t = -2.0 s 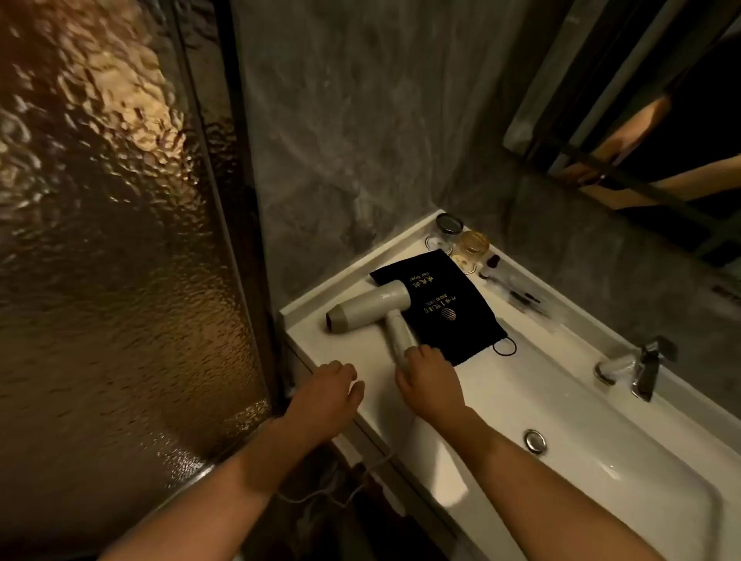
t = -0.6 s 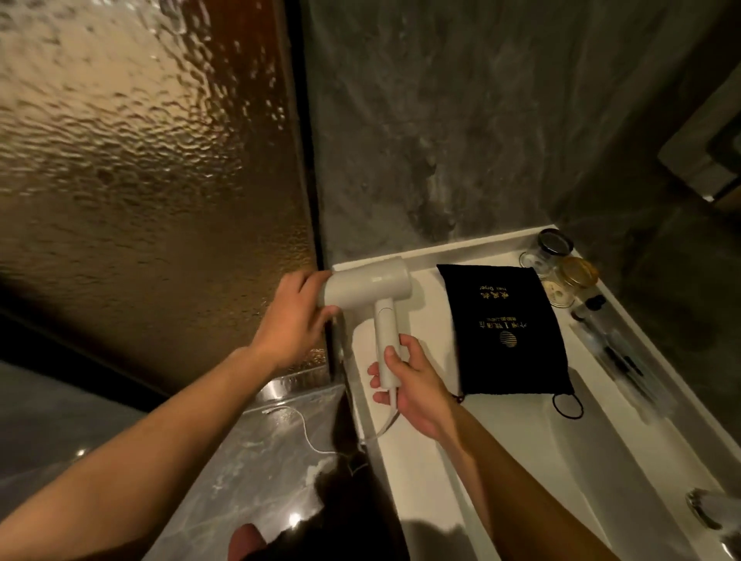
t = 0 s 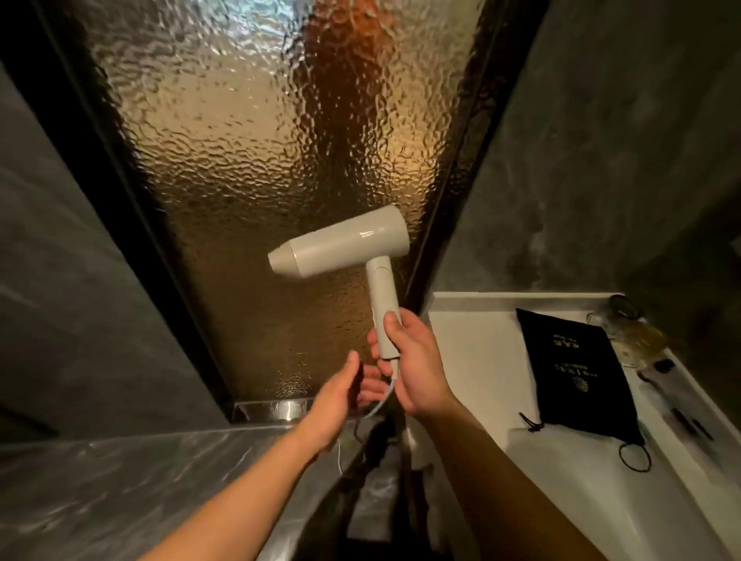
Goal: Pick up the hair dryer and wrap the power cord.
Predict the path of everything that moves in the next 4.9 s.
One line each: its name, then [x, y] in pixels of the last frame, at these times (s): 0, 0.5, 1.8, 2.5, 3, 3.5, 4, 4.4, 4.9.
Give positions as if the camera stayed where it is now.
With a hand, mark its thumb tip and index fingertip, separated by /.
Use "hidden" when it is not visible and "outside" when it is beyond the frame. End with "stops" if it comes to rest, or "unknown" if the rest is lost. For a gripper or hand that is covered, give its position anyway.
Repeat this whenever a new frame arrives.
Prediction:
white hair dryer with cord: [361, 252] [310, 240] [281, 255] [329, 308] [263, 398] [326, 217] [328, 266] [299, 336] [258, 376]
left hand: [365, 354]/[389, 374] [277, 403]/[258, 420] [294, 339]/[302, 347] [294, 284]/[269, 293] [286, 233]/[270, 236] [296, 319]/[292, 335] [309, 322]/[303, 321] [291, 276]/[258, 259] [284, 300]/[263, 301]
right hand: [385, 315]/[374, 321] [353, 297]/[340, 301] [359, 295]/[340, 299] [374, 318]/[375, 323] [342, 361]/[328, 366] [399, 269]/[376, 273] [377, 296]/[376, 288] [348, 322]/[353, 327] [357, 336]/[331, 333]

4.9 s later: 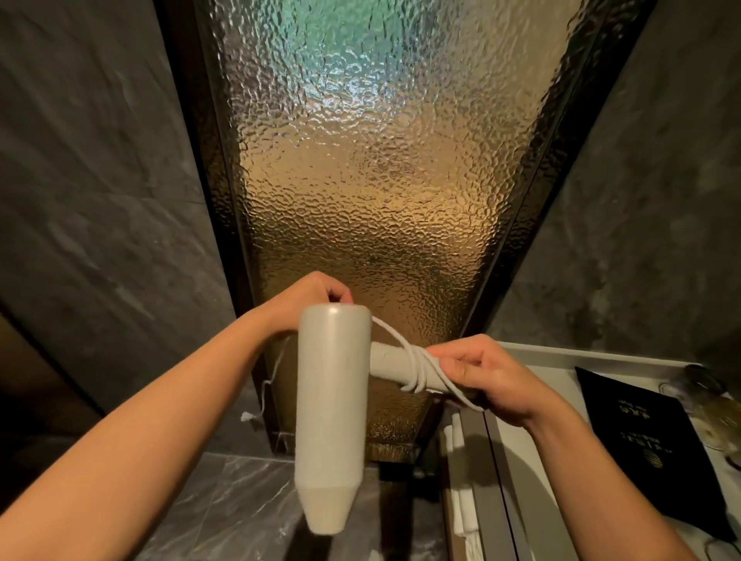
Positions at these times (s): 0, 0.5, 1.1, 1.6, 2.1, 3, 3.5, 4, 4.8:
white hair dryer with cord: [345, 384] [414, 271] [385, 359] [351, 409] [397, 270] [392, 322] [356, 392] [409, 268] [383, 354]
left hand: [365, 326]/[348, 325] [385, 352]/[387, 367] [388, 304]/[375, 305] [388, 299]/[362, 299] [392, 322]/[389, 349] [411, 258]/[387, 253] [390, 280]/[374, 273] [408, 358]/[398, 364] [413, 259]/[387, 254]
right hand: [432, 359]/[405, 357] [468, 318]/[448, 321] [435, 357]/[433, 365] [433, 376]/[414, 380] [474, 305]/[450, 313] [447, 329]/[439, 335] [438, 368]/[419, 374] [486, 306]/[460, 312] [447, 345]/[438, 365]

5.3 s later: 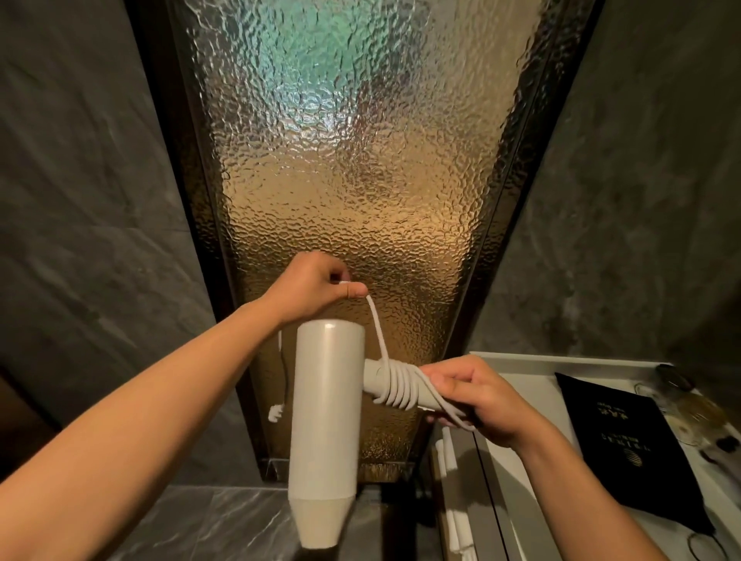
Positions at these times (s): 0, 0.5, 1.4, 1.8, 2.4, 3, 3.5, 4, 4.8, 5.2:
white hair dryer with cord: [340, 403] [395, 288] [354, 409] [342, 431] [431, 280] [383, 389] [337, 419] [410, 282] [335, 416] [334, 442]
left hand: [367, 290]/[341, 295] [356, 361]/[357, 345] [370, 351]/[353, 325] [386, 353]/[345, 331] [424, 351]/[409, 380] [415, 346]/[415, 340] [421, 323]/[378, 287] [417, 373]/[411, 395] [422, 375]/[416, 366] [411, 408]/[420, 409]
right hand: [422, 377]/[399, 376] [466, 330]/[443, 331] [411, 401]/[405, 412] [428, 415]/[404, 409] [495, 337]/[472, 334] [444, 369]/[439, 364] [427, 396]/[414, 400] [489, 332]/[474, 334] [417, 412]/[421, 413] [401, 481]/[420, 392]

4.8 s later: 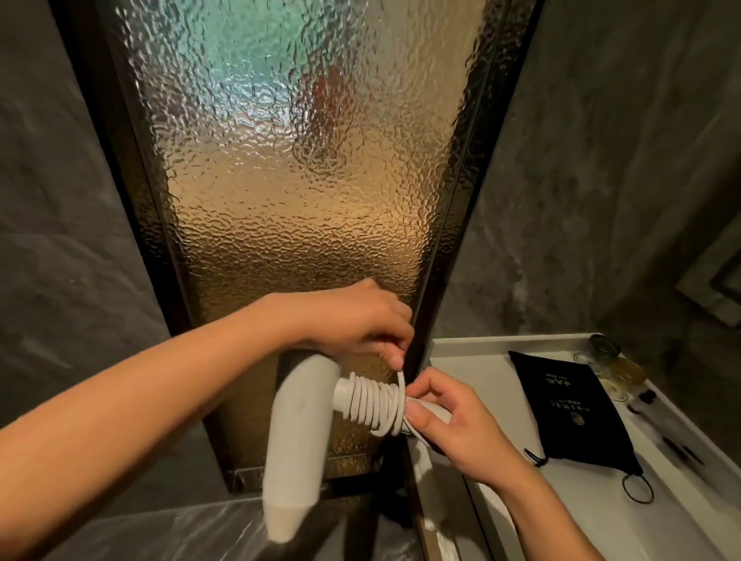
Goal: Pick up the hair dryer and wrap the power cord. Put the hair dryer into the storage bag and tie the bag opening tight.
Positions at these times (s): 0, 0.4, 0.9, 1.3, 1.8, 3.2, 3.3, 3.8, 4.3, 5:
white hair dryer with cord: [320, 416] [322, 444] [445, 399] [569, 419] [663, 482] [627, 460] [621, 452] [598, 447] [568, 434] [558, 446]
black drawstring storage bag: [571, 409] [571, 409] [571, 409] [571, 409] [571, 402] [561, 401] [560, 400] [564, 401] [567, 397] [556, 415]
left hand: [402, 367]/[395, 358] [392, 399]/[401, 400] [458, 439]/[463, 438] [500, 443]/[509, 442] [570, 422]/[565, 419] [593, 422]/[597, 425] [594, 419]/[600, 422] [602, 417]/[612, 425] [573, 405]/[573, 409] [521, 417]/[505, 414]
right hand: [400, 402]/[403, 403] [390, 470]/[400, 383] [482, 441]/[473, 432] [601, 478]/[579, 473] [694, 534]/[686, 534] [627, 473]/[632, 482] [621, 466]/[624, 472] [605, 441]/[595, 443] [565, 422]/[578, 412] [591, 457]/[633, 463]

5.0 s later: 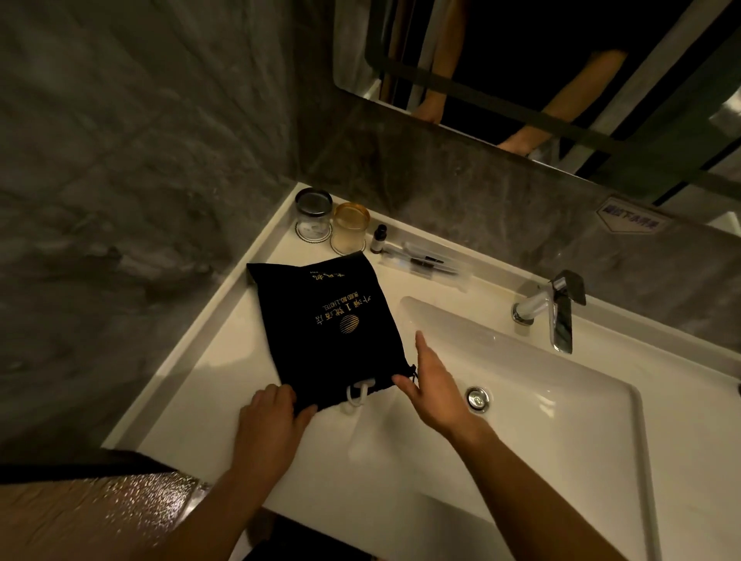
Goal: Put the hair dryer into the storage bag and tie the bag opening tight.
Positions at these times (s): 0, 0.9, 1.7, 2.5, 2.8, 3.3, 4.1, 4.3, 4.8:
black drawstring storage bag: [330, 326] [351, 335] [342, 339] [352, 408] [352, 429] [347, 423] [464, 488] [574, 557] outside
left hand: [311, 409]/[293, 413] [271, 301]/[282, 323] [226, 234]/[231, 256] [293, 342]/[282, 360] [320, 373]/[284, 378] [306, 363]/[277, 366] [420, 395]/[411, 367] [503, 432]/[492, 396] outside
right hand: [393, 375]/[418, 335] [434, 283]/[404, 312] [446, 248]/[442, 282] [459, 301]/[478, 321] [399, 346]/[404, 374] [385, 355]/[378, 369] [526, 447]/[508, 422] [622, 511]/[595, 472] outside

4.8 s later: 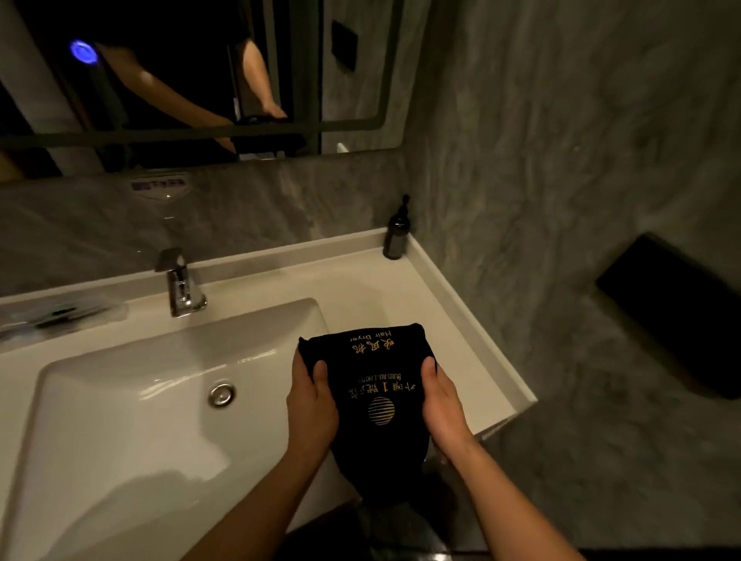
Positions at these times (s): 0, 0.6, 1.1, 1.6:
black drawstring storage bag: [376, 407] [415, 321] [402, 302] [400, 298]
left hand: [321, 359]/[307, 336] [374, 289]/[365, 277] [364, 282]/[358, 272] [370, 283]/[357, 273]
right hand: [426, 358]/[410, 347] [449, 285]/[438, 289] [432, 271]/[424, 275] [429, 268]/[422, 280]

